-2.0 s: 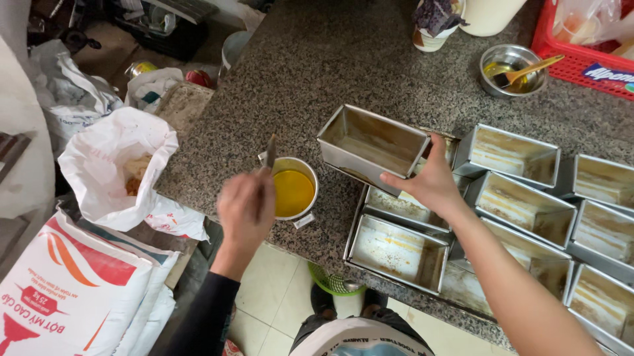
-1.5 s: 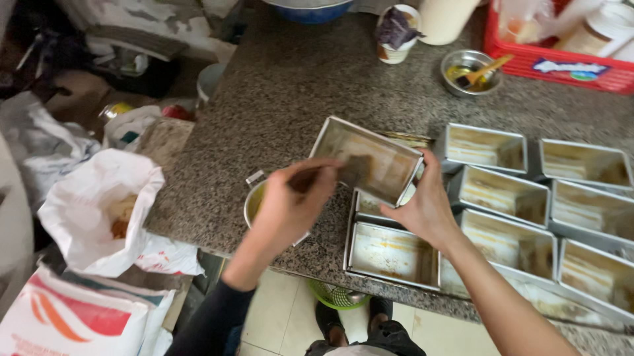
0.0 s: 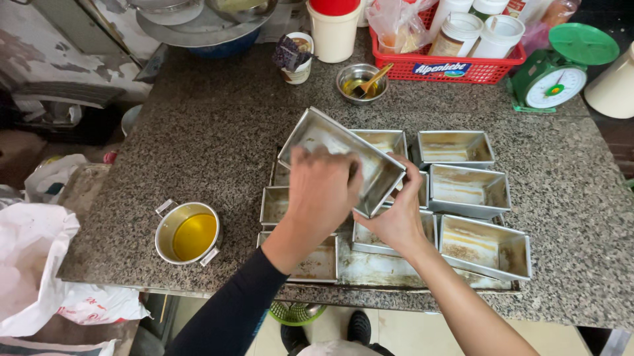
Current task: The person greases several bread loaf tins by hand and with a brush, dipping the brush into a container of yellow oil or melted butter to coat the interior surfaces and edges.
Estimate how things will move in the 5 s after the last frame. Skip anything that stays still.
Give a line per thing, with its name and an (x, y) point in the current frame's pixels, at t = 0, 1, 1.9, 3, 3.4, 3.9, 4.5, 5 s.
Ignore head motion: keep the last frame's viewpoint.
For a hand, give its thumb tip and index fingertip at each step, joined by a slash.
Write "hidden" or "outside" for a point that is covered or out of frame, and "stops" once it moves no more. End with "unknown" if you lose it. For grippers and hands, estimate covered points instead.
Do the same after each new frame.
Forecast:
metal loaf tin: (343, 158) (333, 152) (329, 151) (335, 150) (344, 151) (331, 166) (341, 172) (341, 176)
dark-handled pastry brush: (349, 170) (322, 174) (336, 173) (328, 172) (301, 145) (317, 165) (327, 181) (312, 178)
left hand: (363, 174)/(357, 176) (322, 174)/(325, 171) (329, 189)/(343, 171) (337, 172)/(339, 169) (321, 148)/(322, 147) (321, 161)/(320, 160) (328, 183)/(333, 179) (321, 196)/(323, 174)
right hand: (350, 211)/(400, 157) (342, 202)/(393, 152) (334, 203)/(387, 157) (338, 203)/(395, 156) (346, 201)/(407, 154) (349, 213)/(382, 140) (366, 216)/(381, 134) (368, 218)/(382, 139)

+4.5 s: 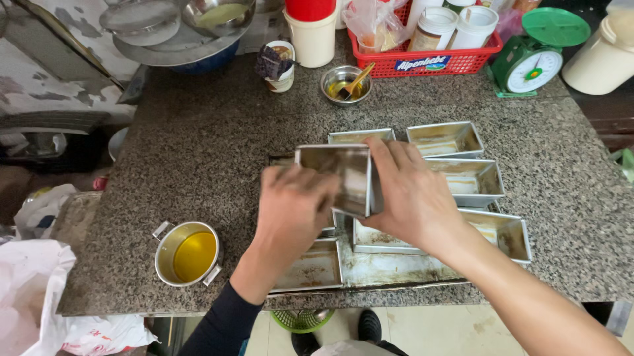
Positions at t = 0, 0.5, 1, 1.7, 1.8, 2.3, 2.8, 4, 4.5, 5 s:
metal loaf tin: (338, 178) (338, 182) (318, 186) (320, 182) (326, 179) (313, 182) (320, 180) (397, 106) (384, 108) (388, 106)
dark-handled pastry brush: (325, 188) (309, 186) (321, 182) (310, 193) (308, 192) (303, 184) (305, 191) (404, 188) (415, 197) (384, 178)
left hand: (326, 190)/(330, 185) (320, 204)/(320, 182) (315, 176)/(314, 177) (314, 191)/(316, 189) (311, 194)/(309, 194) (303, 179)/(303, 183) (308, 194)/(311, 189) (405, 207)/(411, 173) (410, 223)/(424, 193) (389, 195)/(391, 180)
right hand: (367, 219)/(373, 137) (369, 220)/(374, 141) (349, 227)/(358, 147) (358, 222)/(343, 158) (356, 219)/(348, 155) (345, 224)/(343, 155) (349, 226)/(354, 143) (381, 163)/(441, 151) (375, 170)/(434, 159) (388, 157)/(448, 149)

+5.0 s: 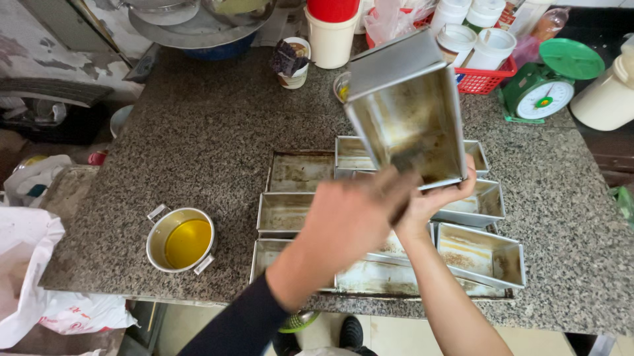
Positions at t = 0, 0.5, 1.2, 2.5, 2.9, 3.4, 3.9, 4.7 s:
metal loaf tin: (406, 113) (382, 120) (381, 119) (236, 166) (222, 181) (223, 181) (223, 185) (326, 169)
dark-handled pastry brush: (401, 186) (411, 227) (398, 208) (110, 241) (148, 239) (100, 228) (134, 243) (351, 226)
left hand: (405, 204)/(409, 188) (402, 241)/(410, 226) (395, 224)/(402, 201) (116, 234)/(118, 231) (156, 234)/(146, 246) (103, 228)/(105, 226) (149, 247)/(155, 225) (344, 228)/(356, 215)
right hand: (399, 165)/(462, 164) (372, 180)/(449, 172) (369, 175)/(446, 159) (254, 206)/(290, 153) (238, 219)/(271, 164) (235, 217)/(270, 167) (258, 220)/(250, 161) (360, 214)/(377, 172)

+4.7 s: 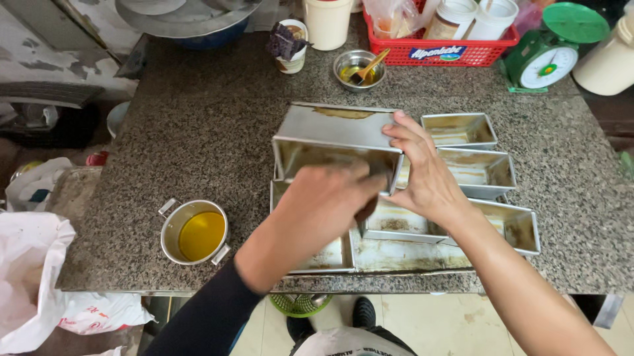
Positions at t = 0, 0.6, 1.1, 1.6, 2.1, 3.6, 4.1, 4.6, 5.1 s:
metal loaf tin: (339, 145) (358, 132) (369, 130) (385, 126) (393, 117) (351, 125) (359, 118) (360, 119) (356, 127)
dark-handled pastry brush: (369, 198) (384, 183) (374, 189) (366, 184) (348, 158) (329, 161) (373, 186) (366, 194) (317, 162)
left hand: (363, 201)/(374, 186) (382, 189)/(400, 169) (369, 205)/(384, 185) (356, 197)/(383, 172) (341, 166)/(362, 134) (330, 164)/(343, 139) (369, 200)/(385, 174) (359, 219)/(386, 178) (319, 167)/(328, 143)
right hand: (374, 188)/(392, 143) (392, 177)/(419, 131) (406, 169)/(429, 123) (431, 170)/(449, 127) (437, 163)/(463, 122) (396, 172)/(408, 129) (392, 164)/(417, 125) (392, 168)/(411, 128) (405, 173)/(414, 135)

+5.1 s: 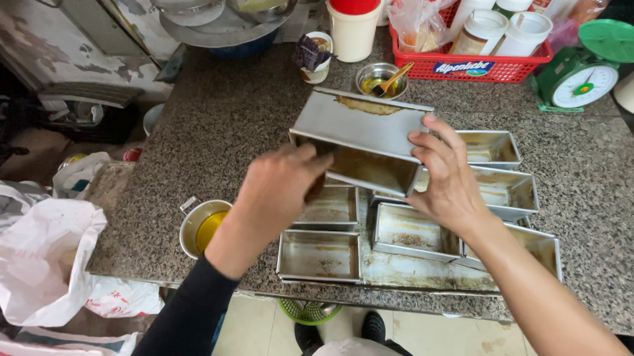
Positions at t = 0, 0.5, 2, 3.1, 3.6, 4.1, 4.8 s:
metal loaf tin: (360, 140) (367, 139) (359, 133) (265, 172) (266, 176) (269, 172) (294, 218)
dark-handled pastry brush: (318, 172) (319, 189) (385, 211) (160, 227) (185, 227) (135, 216) (285, 212)
left hand: (320, 178)/(330, 154) (318, 198)/(328, 178) (378, 218)/(396, 205) (166, 224)/(167, 224) (191, 224)/(186, 232) (139, 218)/(142, 213) (296, 218)/(304, 207)
right hand: (409, 188)/(415, 152) (400, 182)/(425, 145) (400, 187)/(417, 136) (287, 207)/(312, 150) (280, 207)/(314, 159) (280, 204)/(315, 157) (332, 246)/(335, 177)

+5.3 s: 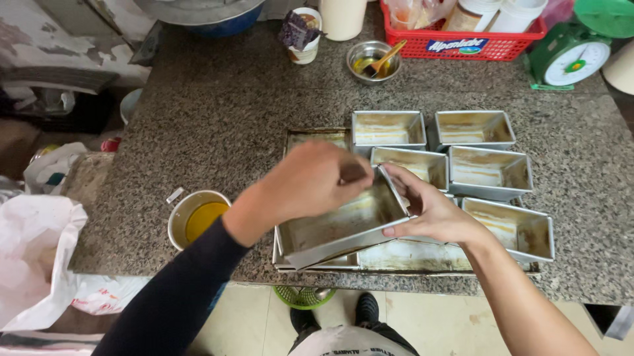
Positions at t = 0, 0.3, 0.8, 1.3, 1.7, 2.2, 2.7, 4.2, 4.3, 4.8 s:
metal loaf tin: (342, 216) (355, 216) (379, 215) (387, 214) (403, 211) (422, 212) (425, 204) (405, 205) (405, 201) (380, 216)
dark-handled pastry brush: (351, 176) (371, 186) (373, 183) (385, 184) (391, 179) (402, 210) (379, 180) (378, 212) (361, 198) (351, 175)
left hand: (372, 185)/(370, 180) (393, 198)/(392, 191) (395, 190)/(394, 188) (408, 194)/(407, 187) (405, 193)/(404, 191) (421, 216)/(421, 211) (398, 191)/(394, 192) (382, 218)/(388, 214) (373, 205)/(373, 203) (367, 184)/(357, 183)
right hand: (389, 235)/(383, 167) (405, 234)/(396, 167) (419, 232)/(413, 166) (433, 234)/(424, 167) (447, 228)/(438, 166) (469, 232)/(453, 162) (474, 222)/(461, 154) (449, 223)/(420, 143) (449, 220)/(423, 142) (431, 227)/(398, 154)

